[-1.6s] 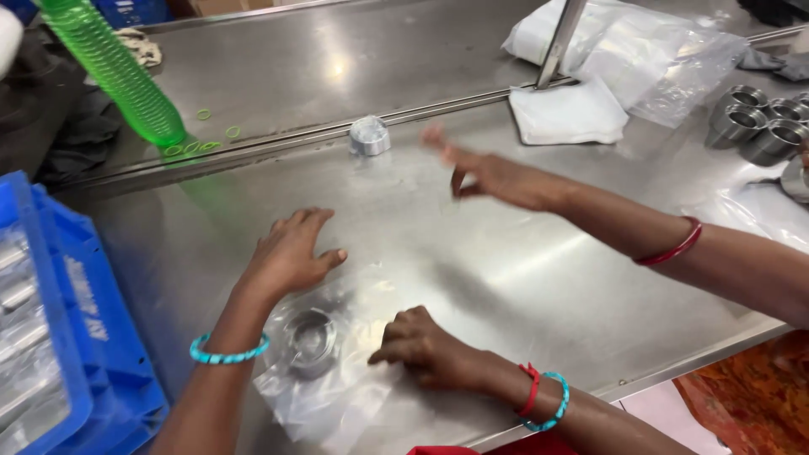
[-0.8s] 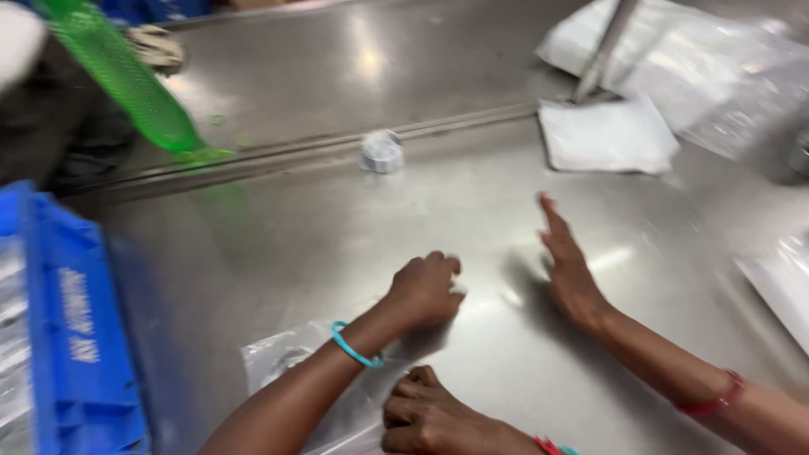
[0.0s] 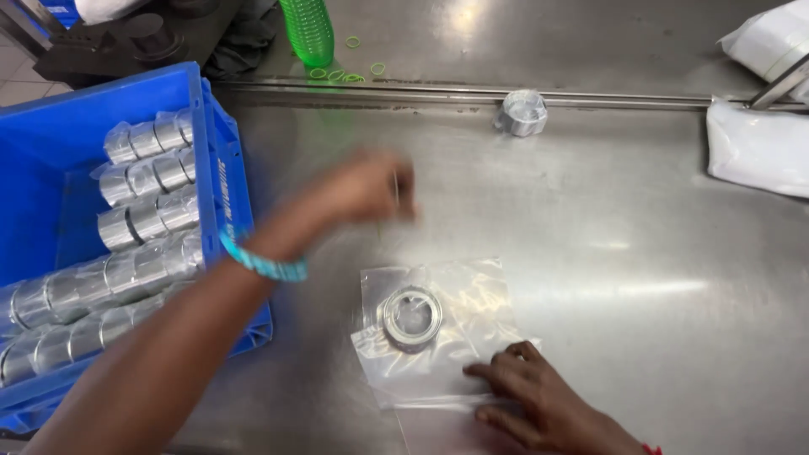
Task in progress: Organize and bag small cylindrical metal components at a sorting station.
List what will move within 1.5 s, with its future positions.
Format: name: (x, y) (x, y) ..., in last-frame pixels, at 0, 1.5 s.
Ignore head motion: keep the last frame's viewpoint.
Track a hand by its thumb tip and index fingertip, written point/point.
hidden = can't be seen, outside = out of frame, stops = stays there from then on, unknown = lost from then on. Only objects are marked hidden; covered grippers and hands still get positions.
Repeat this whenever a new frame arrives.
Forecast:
plastic-wrapped metal ring: (411, 318) (392, 294)
thin pile of clear plastic bags: (440, 348) (436, 314)
left hand: (410, 212)/(402, 188) (393, 324)/(387, 262)
right hand: (478, 419)/(468, 376) (457, 289)/(447, 260)

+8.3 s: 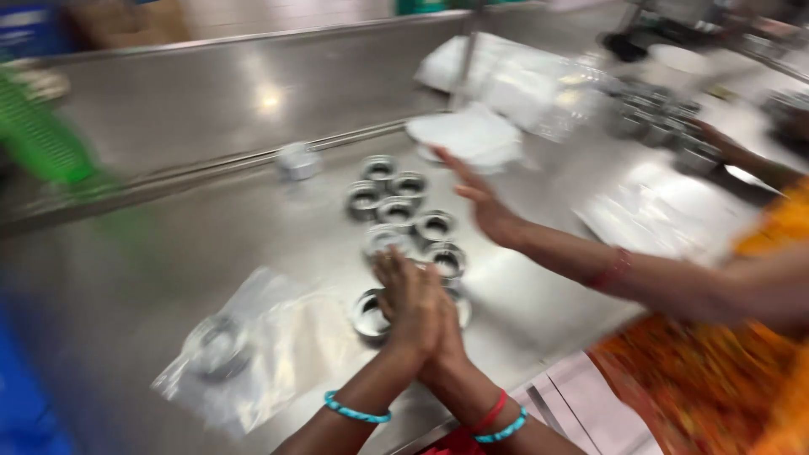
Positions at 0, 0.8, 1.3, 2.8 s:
left hand: (433, 273)/(394, 254) outside outside (15, 390)/outside
right hand: (489, 272)/(474, 270) (91, 216)/(104, 236) (23, 160)/(44, 173) (461, 313)/(445, 287)

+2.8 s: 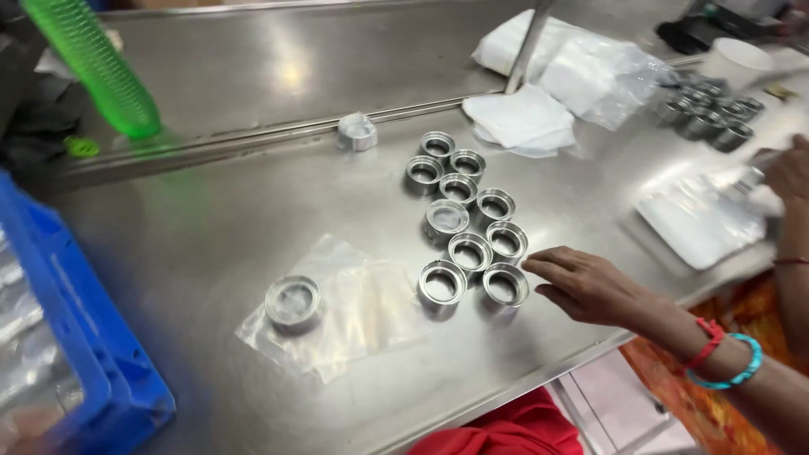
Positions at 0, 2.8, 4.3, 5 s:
stack of translucent plastic bags: hidden (466, 141) (361, 387) (370, 381)
left hand: (134, 348)/(102, 292) (363, 364)/(356, 330) (330, 405)/(331, 386) (310, 396)/(262, 363)
right hand: (540, 292)/(524, 264) (523, 145)/(508, 123) (419, 352)/(411, 314) (422, 336)/(425, 329)

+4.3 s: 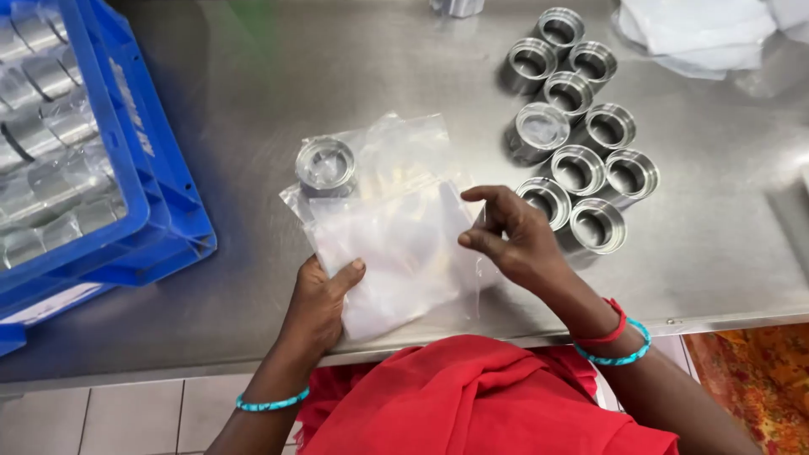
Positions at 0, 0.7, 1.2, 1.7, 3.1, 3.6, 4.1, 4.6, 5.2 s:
plastic-wrapped metal ring: (326, 166) (326, 166) (326, 166) (326, 166) (326, 166) (326, 166) (326, 166) (314, 160) (310, 161)
stack of translucent plastic bags: (394, 257) (383, 259) (387, 261) (390, 264) (415, 288) (432, 238) (436, 277) (408, 182) (387, 200)
left hand: (362, 264)/(367, 248) (345, 248)/(305, 206) (326, 227)/(318, 206) (346, 266)/(321, 250) (382, 285)/(347, 219) (393, 264)/(398, 235) (384, 261)/(398, 232) (321, 181)/(320, 138) (334, 200)/(335, 149)
right hand: (462, 240)/(465, 200) (469, 227)/(474, 221) (469, 236)/(472, 230) (466, 228)/(471, 205) (454, 245)/(433, 231) (486, 219)/(485, 186) (491, 273)/(486, 258) (485, 182)/(478, 165) (491, 201)/(511, 140)

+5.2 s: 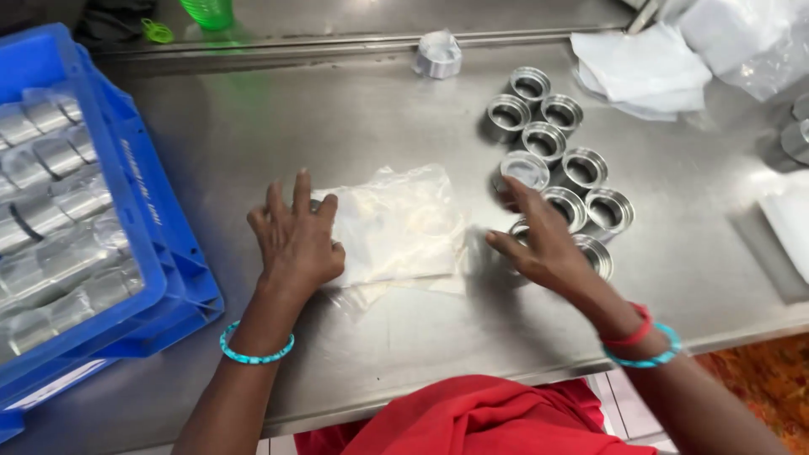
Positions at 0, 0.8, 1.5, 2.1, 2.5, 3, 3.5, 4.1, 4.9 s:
plastic-wrapped metal ring: (316, 210) (304, 223) stops
steel ring: (523, 243) (532, 276) (445, 216) (385, 235) (414, 221) (413, 196) (422, 182) (399, 87) (383, 77)
plastic-wrapped metal ring: (522, 176) (522, 176) (522, 176) (522, 176) (522, 176) (522, 176) (522, 176) (505, 185) (426, 103)
steel ring: (507, 118) (507, 118) (507, 118) (507, 118) (507, 118) (507, 118) (507, 118) (507, 118) (468, 187)
left hand: (338, 245)/(338, 198) (427, 224)/(426, 226) (416, 220)/(415, 225) (402, 168)/(400, 178) (407, 228)/(407, 191) (399, 205)/(401, 197) (436, 191)/(425, 174) (393, 117)/(399, 91) (415, 231)/(405, 232)
right hand: (487, 240)/(500, 184) (503, 299)/(507, 230) (461, 202)/(453, 175) (414, 232)/(417, 155) (437, 212)/(420, 200) (436, 226)/(411, 204) (436, 184)/(437, 158) (503, 207)/(486, 164) (455, 195)/(450, 160)

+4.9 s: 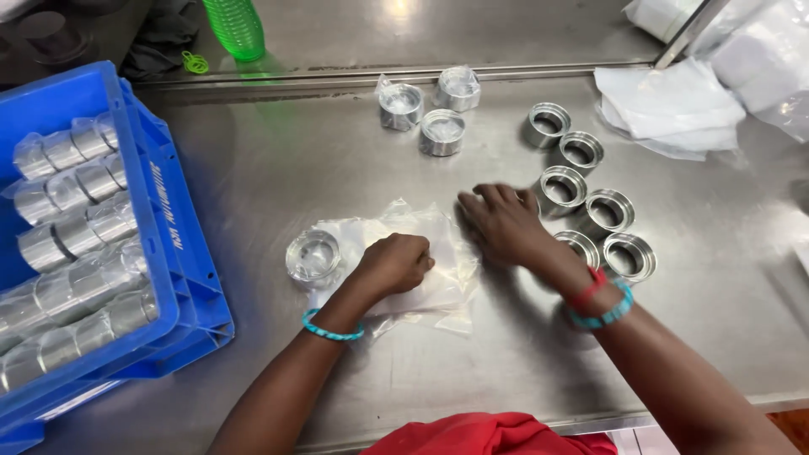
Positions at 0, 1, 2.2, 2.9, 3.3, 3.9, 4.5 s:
steel ring: (487, 221) (438, 247) (412, 274) (433, 286) (455, 249) (423, 181) (385, 132)
steel ring: (575, 250) (575, 250) (575, 250) (575, 250) (575, 250) (575, 250) (540, 292)
left hand: (431, 263)/(421, 263) (402, 243)/(402, 251) (391, 257)/(391, 262) (416, 252)/(408, 235) (469, 248)/(453, 236) (413, 192)/(404, 176) (465, 264)/(435, 248)
right hand: (473, 227)/(468, 191) (416, 236)/(441, 236) (423, 272)/(426, 231) (432, 255)/(423, 231) (498, 240)/(482, 234) (503, 248)/(497, 223) (532, 328)/(530, 245)

